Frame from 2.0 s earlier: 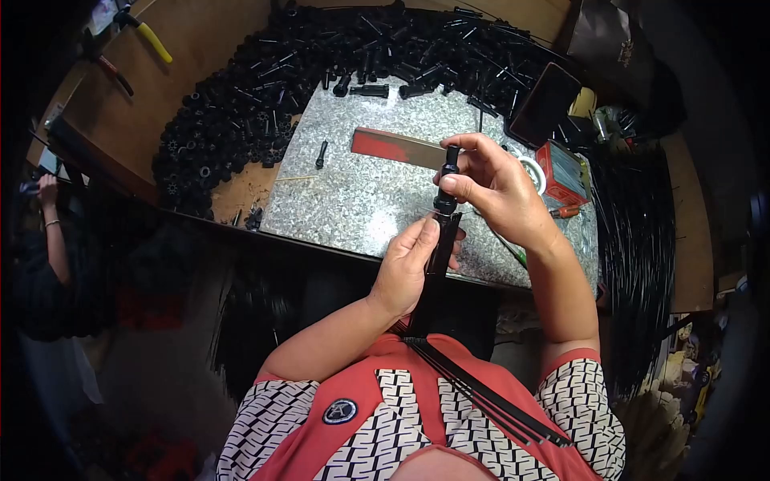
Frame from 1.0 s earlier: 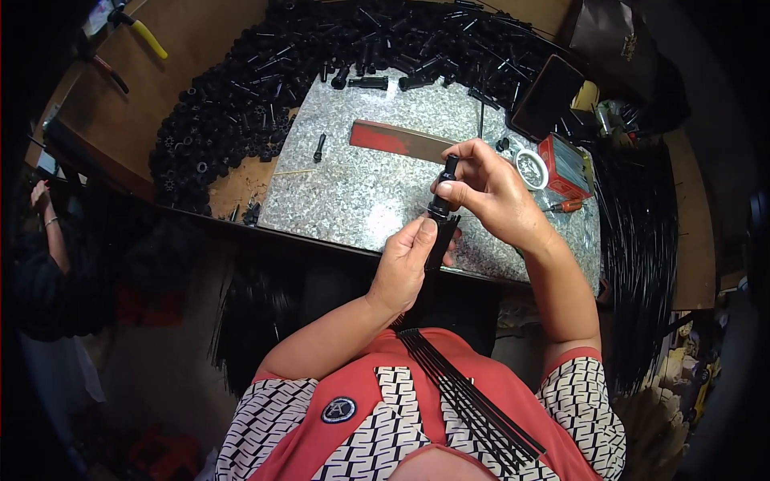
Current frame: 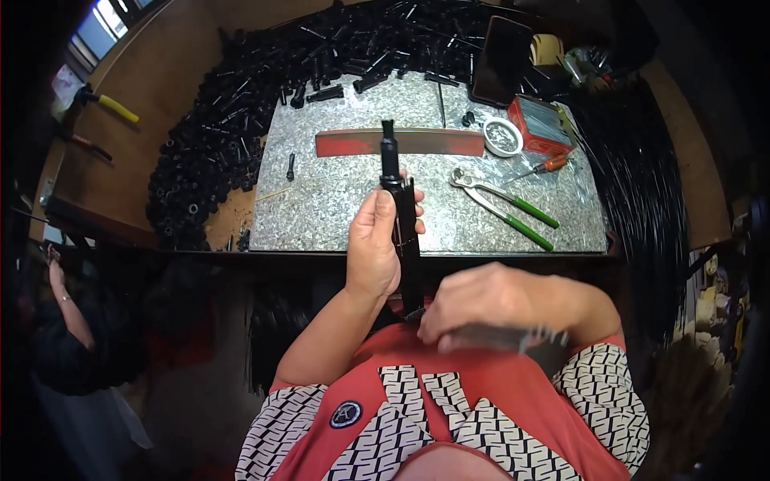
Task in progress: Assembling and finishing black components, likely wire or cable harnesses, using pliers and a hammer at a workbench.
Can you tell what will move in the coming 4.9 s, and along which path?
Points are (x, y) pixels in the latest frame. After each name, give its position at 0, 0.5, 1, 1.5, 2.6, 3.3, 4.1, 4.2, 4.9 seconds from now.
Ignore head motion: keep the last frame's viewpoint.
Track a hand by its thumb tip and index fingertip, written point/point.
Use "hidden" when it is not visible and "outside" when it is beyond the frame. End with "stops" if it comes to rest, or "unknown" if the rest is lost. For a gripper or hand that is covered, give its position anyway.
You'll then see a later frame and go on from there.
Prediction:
black umbrella rib bundle with plastic hub: (410, 265) (414, 241) (406, 240) (406, 240) (412, 251) (409, 254) (382, 228) (377, 226) (330, 236)
left hand: (384, 190)/(404, 174) (373, 187)/(397, 169) (376, 201)/(399, 182) (385, 204)/(412, 190) (387, 219)/(405, 193) (387, 224)/(404, 193) (320, 218)/(344, 188) (320, 224)/(346, 191) (331, 232)/(313, 207)
right hand: (449, 346)/(438, 338) (392, 286)/(412, 277) (402, 215)/(404, 170) (407, 214)/(414, 187) (409, 223)/(409, 246) (407, 232)/(424, 253) (374, 220)/(396, 227) (373, 218)/(395, 225) (342, 251)/(365, 246)

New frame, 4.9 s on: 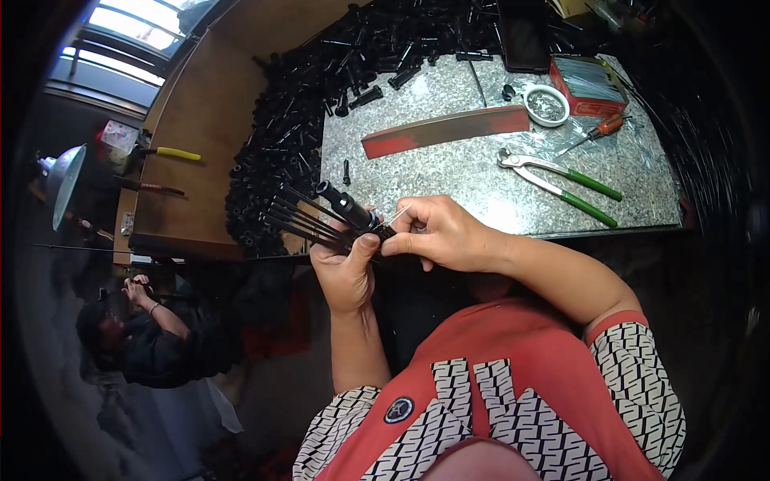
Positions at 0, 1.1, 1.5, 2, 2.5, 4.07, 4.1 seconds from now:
black umbrella rib bundle with plastic hub: (375, 236) (349, 241) (348, 245) (346, 254) (374, 244) (395, 249) (398, 249)
green-handled pincers: (557, 182) (557, 182) (557, 182) (557, 182) (557, 182) (497, 200) (496, 204)
left hand: (375, 232)/(357, 211) (365, 228)/(333, 209) (369, 232)/(347, 219) (372, 239)/(353, 236) (394, 238)/(378, 227) (447, 274)/(402, 211) (450, 269)/(404, 211)
right hand: (389, 248)/(411, 241) (374, 245)/(387, 242) (377, 243)/(386, 241) (377, 253)/(390, 242) (415, 254)/(416, 222) (525, 194)/(527, 169) (523, 199)/(526, 173)

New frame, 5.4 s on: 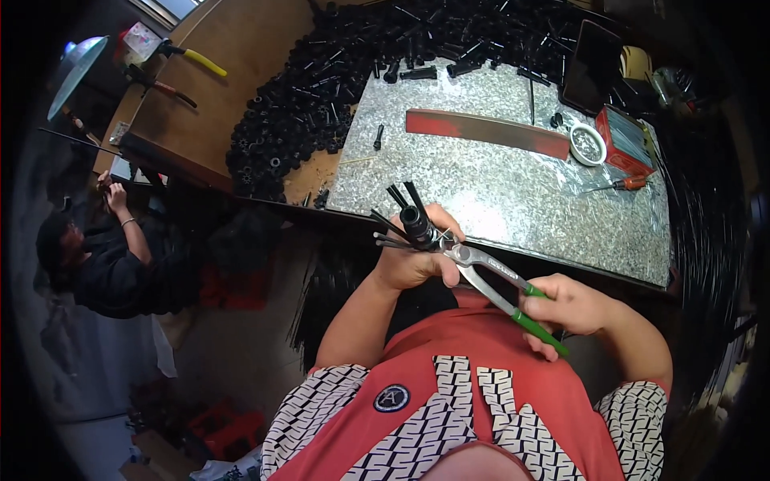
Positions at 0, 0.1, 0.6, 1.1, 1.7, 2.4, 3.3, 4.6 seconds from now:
black umbrella rib bundle with plastic hub: (426, 238) (428, 227) (432, 228) (426, 228) (433, 223) (417, 221) (427, 222) (400, 210)
green-handled pincers: (500, 286) (506, 281) (509, 280) (506, 279) (511, 258) (516, 249) (512, 250) (540, 210)
left hand: (465, 286)/(457, 236) (462, 273)/(455, 229) (476, 274)/(461, 228) (465, 279)/(458, 235) (470, 275)/(463, 208) (462, 261)/(442, 202) (472, 262)/(445, 215) (398, 238)/(424, 225)
right hand: (525, 309)/(525, 323) (521, 315)/(525, 305) (532, 321)/(530, 308) (528, 310)/(528, 314) (537, 295)/(521, 254) (531, 276)/(554, 236) (527, 276)/(551, 242) (562, 211)/(579, 194)

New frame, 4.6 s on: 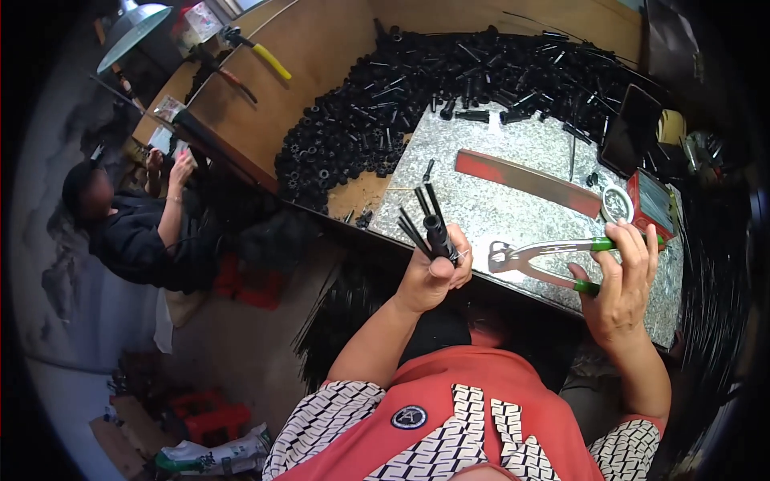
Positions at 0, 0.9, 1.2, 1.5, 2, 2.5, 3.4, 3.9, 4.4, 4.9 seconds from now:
black umbrella rib bundle with plastic hub: (440, 245) (448, 265) (451, 277) (488, 292) (461, 291) (459, 276) (470, 273) (465, 265) stops
green-handled pincers: (563, 261) (545, 282) (529, 308) (542, 345) (529, 346) (523, 337) (521, 310) (592, 242) (595, 187) (581, 186)
left hand: (438, 271)/(458, 262) (488, 300)/(465, 274) (477, 319)/(466, 275) (500, 343)/(514, 297) (477, 343)/(496, 293) (474, 332)/(494, 285) (489, 310)/(495, 275) (498, 297)/(494, 251) (500, 293)/(489, 244) (499, 285)/(486, 241)
right hand: (582, 264)/(600, 250) (585, 280)/(596, 289) (558, 331)/(577, 313) (556, 399)/(549, 348) (546, 378)/(555, 375) (547, 367)/(545, 374) (535, 338)/(536, 317) (605, 256)/(610, 247) (619, 206)/(618, 203) (610, 201)/(609, 203)

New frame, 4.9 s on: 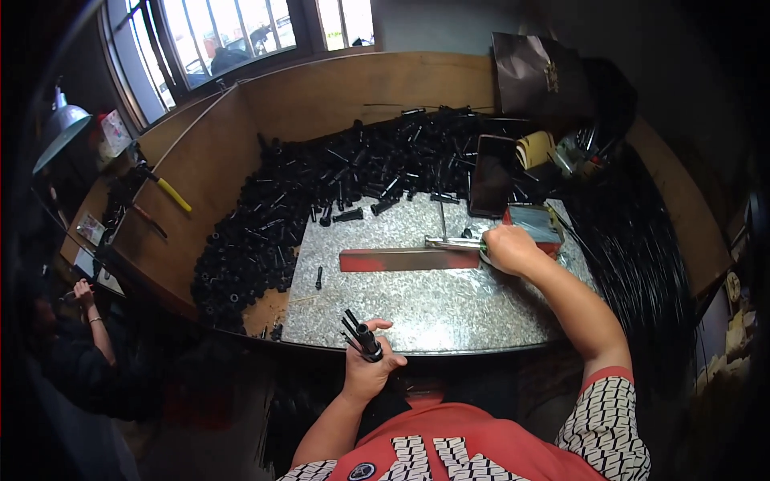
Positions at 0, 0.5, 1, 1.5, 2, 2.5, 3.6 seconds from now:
green-handled pincers: (464, 244) (467, 246) (472, 232) (471, 229) (464, 254) (445, 315) (436, 335)
left hand: (407, 357)/(386, 324) (406, 354)/(387, 323) (404, 353)/(384, 323) (401, 354)/(382, 323) (404, 358)/(383, 326) (421, 376)/(393, 324) (422, 374)/(392, 324)
right hand: (495, 246)/(495, 247) (490, 251)/(495, 245) (491, 245)/(496, 236) (493, 242)/(497, 234) (443, 287)/(446, 287) (408, 356)/(406, 350) (403, 360)/(396, 349)

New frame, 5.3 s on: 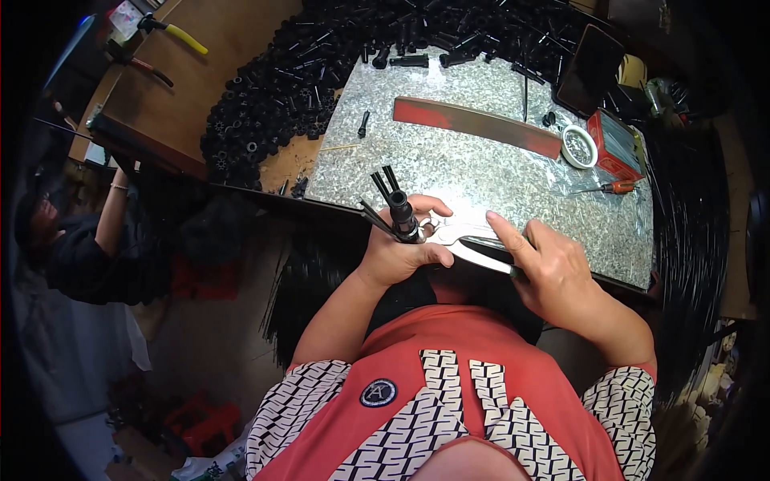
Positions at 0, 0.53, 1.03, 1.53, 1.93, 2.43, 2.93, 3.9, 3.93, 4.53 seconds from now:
black umbrella rib bundle with plastic hub: (405, 225) (395, 230) (397, 230) (352, 206) (338, 201) (447, 256) (623, 276) (476, 272) (473, 270) (524, 287)
green-handled pincers: (487, 244) (493, 254) (497, 256) (509, 217) (556, 202) (556, 202) (556, 202) (556, 202) (556, 202) hidden
left hand: (458, 267)/(447, 216) (434, 272)/(431, 222) (444, 244)/(438, 220) (393, 230)/(383, 180) (381, 188)/(372, 210) (336, 166)/(379, 192) (478, 343)/(501, 319) (496, 215)/(513, 160) (502, 216)/(512, 181) (565, 248)/(563, 236)
right hand: (523, 264)/(493, 215) (526, 266)/(496, 226) (516, 269)/(488, 230) (521, 246)/(514, 193) (510, 247)/(520, 203) (487, 318)/(503, 233) (568, 285)/(563, 267) (443, 298)/(459, 288) (443, 298)/(459, 287) (538, 271)/(539, 255)

